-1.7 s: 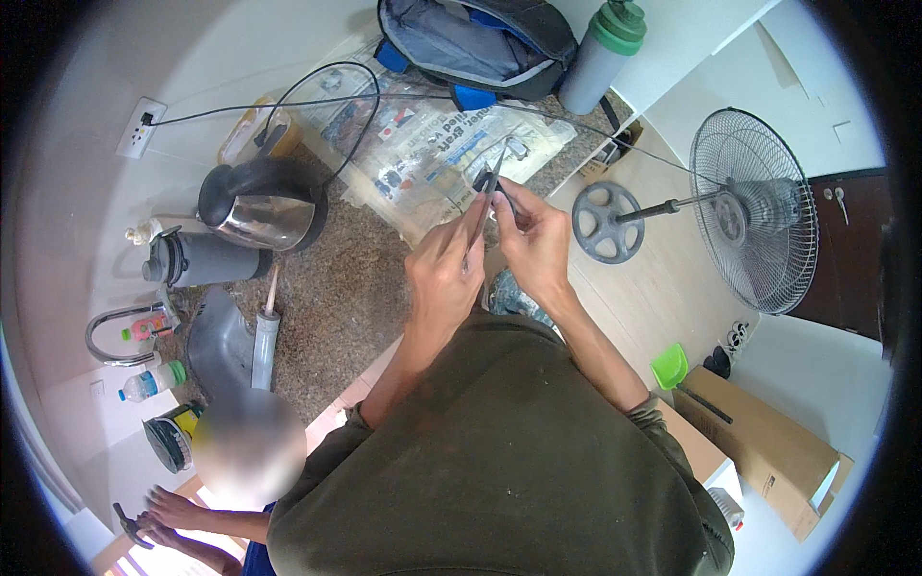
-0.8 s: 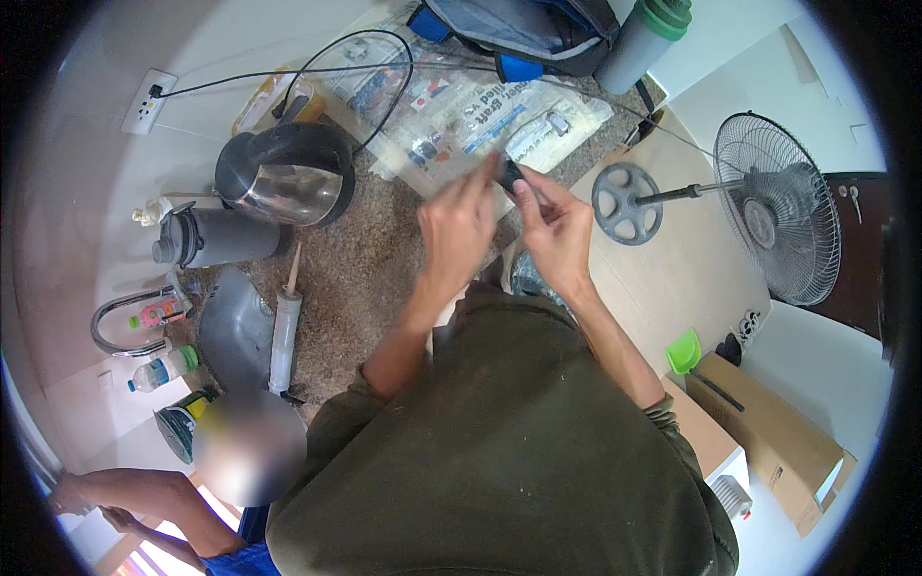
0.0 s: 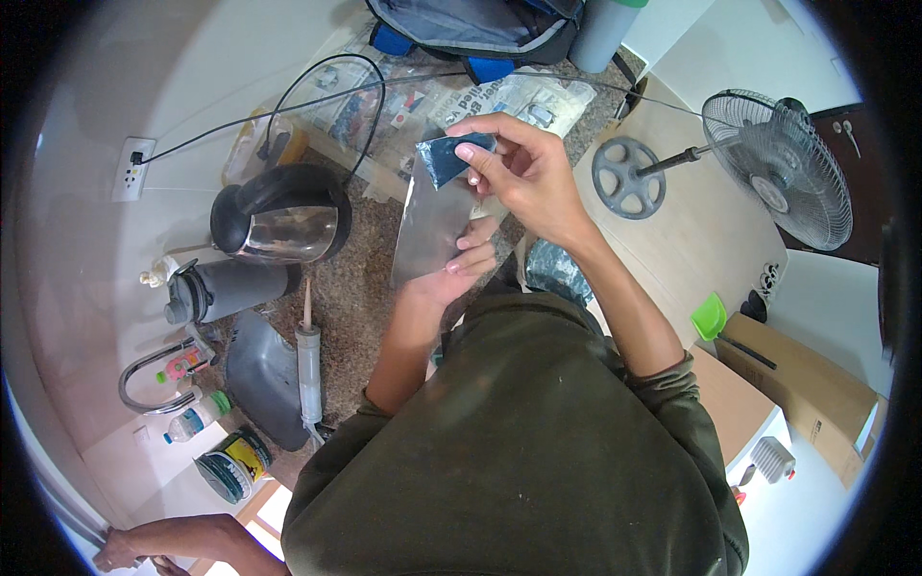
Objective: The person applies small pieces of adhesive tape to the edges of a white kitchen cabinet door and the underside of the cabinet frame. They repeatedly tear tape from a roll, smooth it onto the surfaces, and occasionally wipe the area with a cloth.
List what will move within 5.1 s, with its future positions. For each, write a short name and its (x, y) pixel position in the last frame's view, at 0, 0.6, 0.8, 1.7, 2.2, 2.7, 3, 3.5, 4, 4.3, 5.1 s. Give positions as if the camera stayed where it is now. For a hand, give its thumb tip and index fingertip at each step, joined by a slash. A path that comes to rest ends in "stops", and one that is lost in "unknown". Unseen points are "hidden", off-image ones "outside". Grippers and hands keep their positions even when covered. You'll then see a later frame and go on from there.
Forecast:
rectangular metal putty plate: (432, 219) (398, 167) (399, 164) (420, 166) (382, 144) (450, 143) (398, 162) (408, 171) (406, 177) (510, 168) (729, 364)
small dark blue scraper: (449, 156) (501, 118) (476, 123) (460, 150) (473, 184) (475, 152) (493, 151) (501, 144) (531, 157) (595, 179) (718, 393)
left hand: (450, 204)/(476, 201) (365, 170)/(372, 165) (364, 168)/(367, 158) (392, 156)/(393, 138) (348, 147)/(347, 132) (443, 172)/(442, 148) (386, 158)/(384, 159) (385, 167)/(386, 163) (377, 167)/(365, 156) (494, 184)/(498, 163) (706, 368)/(719, 373)
right hand: (462, 156)/(451, 140) (507, 124)/(496, 107) (492, 123)/(480, 111) (474, 149)/(447, 134) (483, 169)/(466, 160) (485, 158)/(481, 146) (505, 149)/(502, 143) (502, 140)/(505, 131) (556, 172)/(555, 167) (600, 205)/(609, 200) (714, 396)/(728, 397)

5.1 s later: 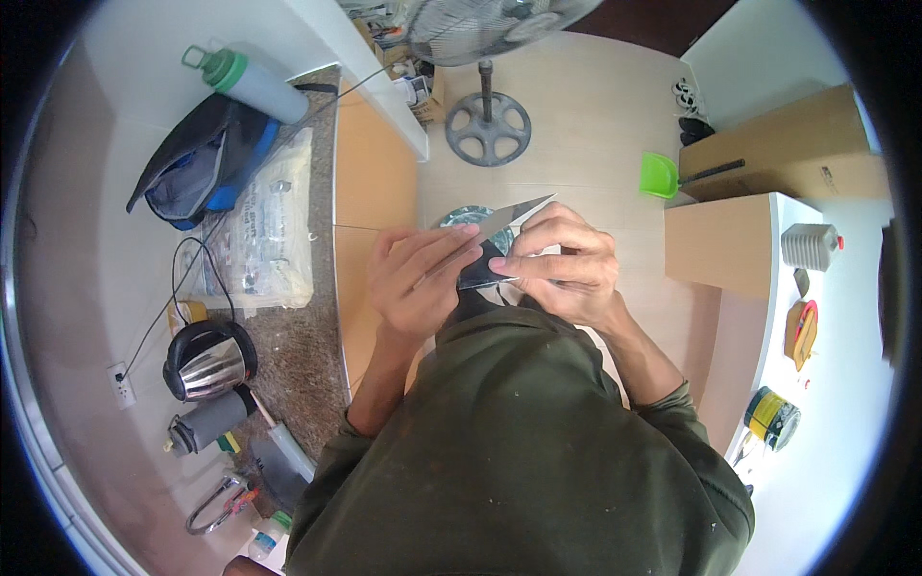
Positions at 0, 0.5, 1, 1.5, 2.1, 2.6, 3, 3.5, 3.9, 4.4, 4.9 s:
rectangular metal putty plate: (490, 228) (587, 253) (497, 217) (424, 190) hidden hidden hidden (600, 246) (705, 343) (757, 339) (783, 373)
small dark blue scraper: (486, 269) (596, 281) (506, 245) hidden hidden hidden hidden (604, 268) (747, 412) (776, 474) (773, 419)
left hand: (459, 256)/(474, 248) (555, 273)/(578, 265) (473, 238)/(487, 225) (409, 213)/(411, 200) (368, 163)/(376, 153) (369, 158)/(376, 140) (393, 190)/(397, 171) (585, 271)/(576, 263) (705, 339)/(721, 309) (774, 331)/(769, 322) (782, 383)/(774, 383)
right hand: (504, 273)/(493, 265) (603, 293)/(612, 293) (523, 264)/(524, 252) (432, 218)/(429, 202) (422, 219)/(415, 196) (401, 220)/(404, 200) (451, 225)/(477, 203) (608, 285)/(606, 282) (744, 422)/(745, 415) (772, 482)/(773, 479) (770, 426)/(770, 424)

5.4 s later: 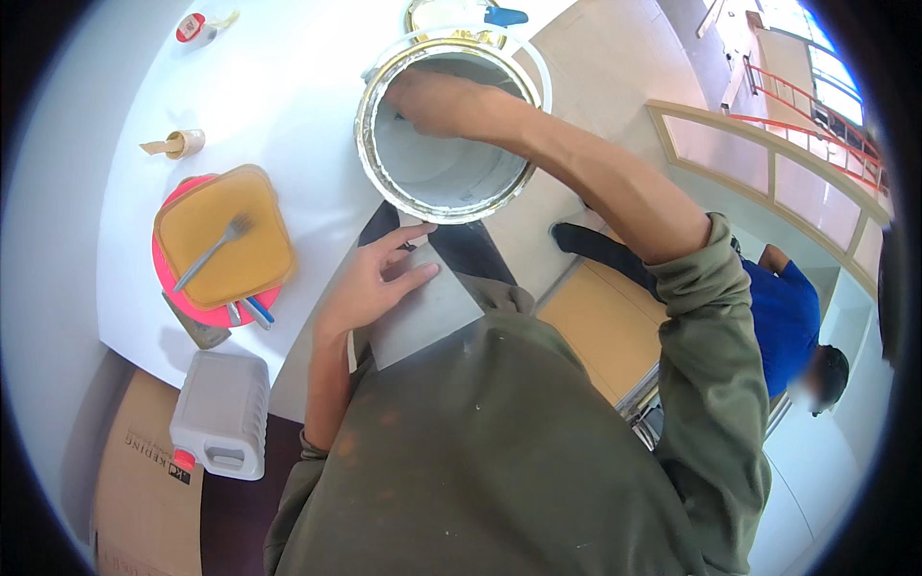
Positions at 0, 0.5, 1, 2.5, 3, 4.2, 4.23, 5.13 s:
rectangular metal putty plate: (419, 304) (408, 297) (353, 303) (559, 427) (535, 441) (528, 477) (526, 477) (538, 482)
small dark blue scraper: (399, 115) (413, 131) (447, 129) (584, 454) (552, 476) (539, 504) stops
left hand: (432, 270)/(425, 228) (409, 261)/(410, 246) (314, 262)/(325, 244) (525, 467)/(514, 443) (512, 458)/(519, 449) (528, 488)/(524, 480) (527, 486)/(523, 479) (542, 492)/(536, 484)
right hand: (415, 113)/(397, 102) (428, 126)/(419, 117) (465, 114)/(454, 104) (608, 439)/(590, 471) (547, 484)/(548, 489) (521, 518)/(536, 513) (518, 519)/(533, 513) (525, 515)/(538, 513)

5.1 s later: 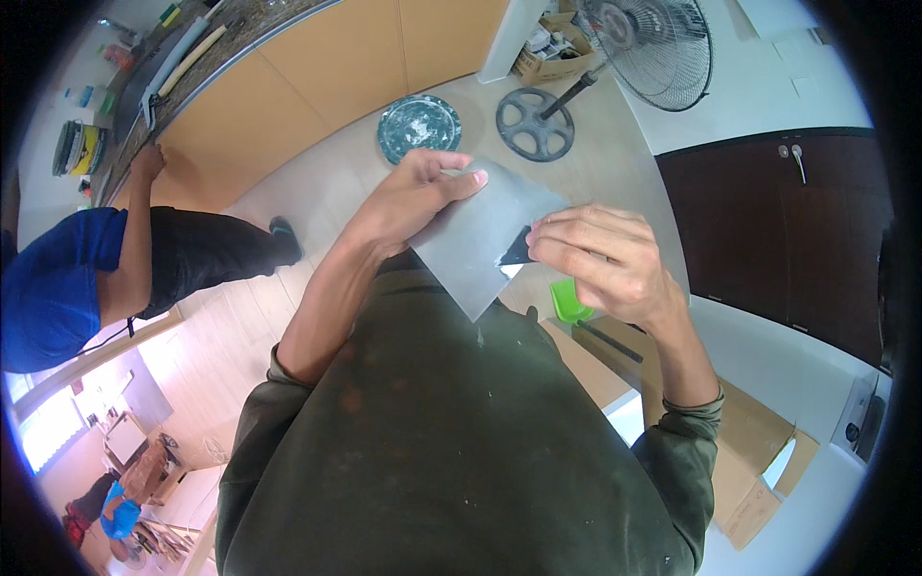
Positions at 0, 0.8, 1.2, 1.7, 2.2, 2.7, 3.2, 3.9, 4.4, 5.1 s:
rectangular metal putty plate: (483, 236) (464, 220) (456, 214) (412, 153) (356, 83) (334, 41) (332, 34) outside outside outside
small dark blue scraper: (519, 251) (521, 243) (490, 246) (442, 174) (348, 61) (321, 19) (315, 3) outside outside outside
left hand: (491, 176)/(490, 185) (463, 166)/(463, 171) (451, 154)/(451, 164) (400, 110)/(411, 121) (362, 36)/(367, 50) (340, 9)/(345, 20) outside/(348, 12) outside outside outside
right hand: (568, 259)/(544, 243) (556, 282)/(549, 249) (536, 246)/(512, 235) (480, 203)/(459, 183) (388, 62)/(357, 49) (346, 28)/(320, 17) (342, 7)/outside outside outside outside

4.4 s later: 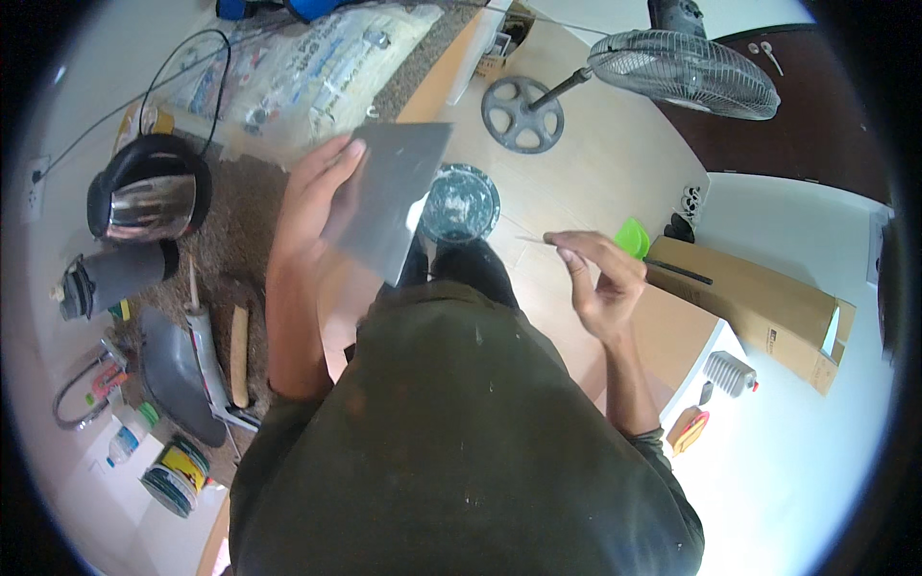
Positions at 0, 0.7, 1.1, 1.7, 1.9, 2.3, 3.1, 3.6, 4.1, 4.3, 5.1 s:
rectangular metal putty plate: (386, 196) (398, 125) (504, 11) hidden hidden hidden hidden hidden hidden hidden hidden
small dark blue scraper: (536, 240) (551, 185) (682, 165) hidden hidden hidden hidden hidden hidden hidden hidden
left hand: (354, 146)/(356, 138) (387, 117)/(361, 84) outside unknown
right hand: (564, 250)/(556, 243) (573, 190)/(564, 184) (697, 176)/(694, 173) unknown

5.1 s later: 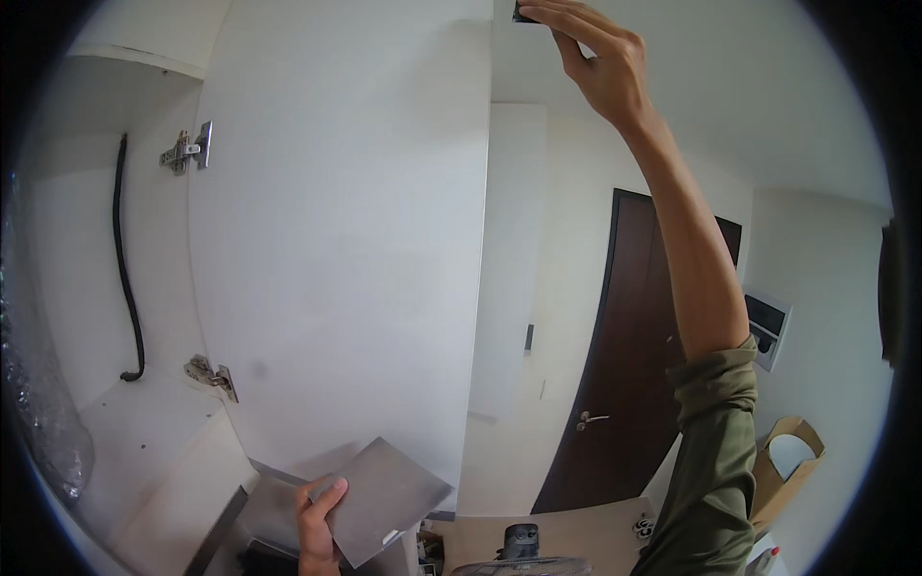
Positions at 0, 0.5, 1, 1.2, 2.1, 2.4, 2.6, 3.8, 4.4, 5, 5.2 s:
small dark blue scraper: (524, 12) (501, 9) (501, 9) (535, 15) (501, 25) (520, 19) (507, 22) outside outside outside outside
left hand: (336, 479)/(331, 470) (338, 478)/(335, 468) (337, 479)/(333, 471) (332, 480)/(331, 473) (333, 486)/(330, 477) (329, 491)/(325, 482) (328, 493)/(324, 485) (328, 485)/(322, 475) (320, 490)/(319, 483) (326, 488)/(325, 480) (330, 491)/(328, 481)
right hand: (547, 26)/(528, 10) (524, 15)/outside (524, 21)/(500, 9) (548, 22)/(527, 10) (546, 19)/(509, 14) (557, 33)/(536, 18) (542, 40)/(515, 24) (556, 2)/outside (529, 3)/outside outside outside

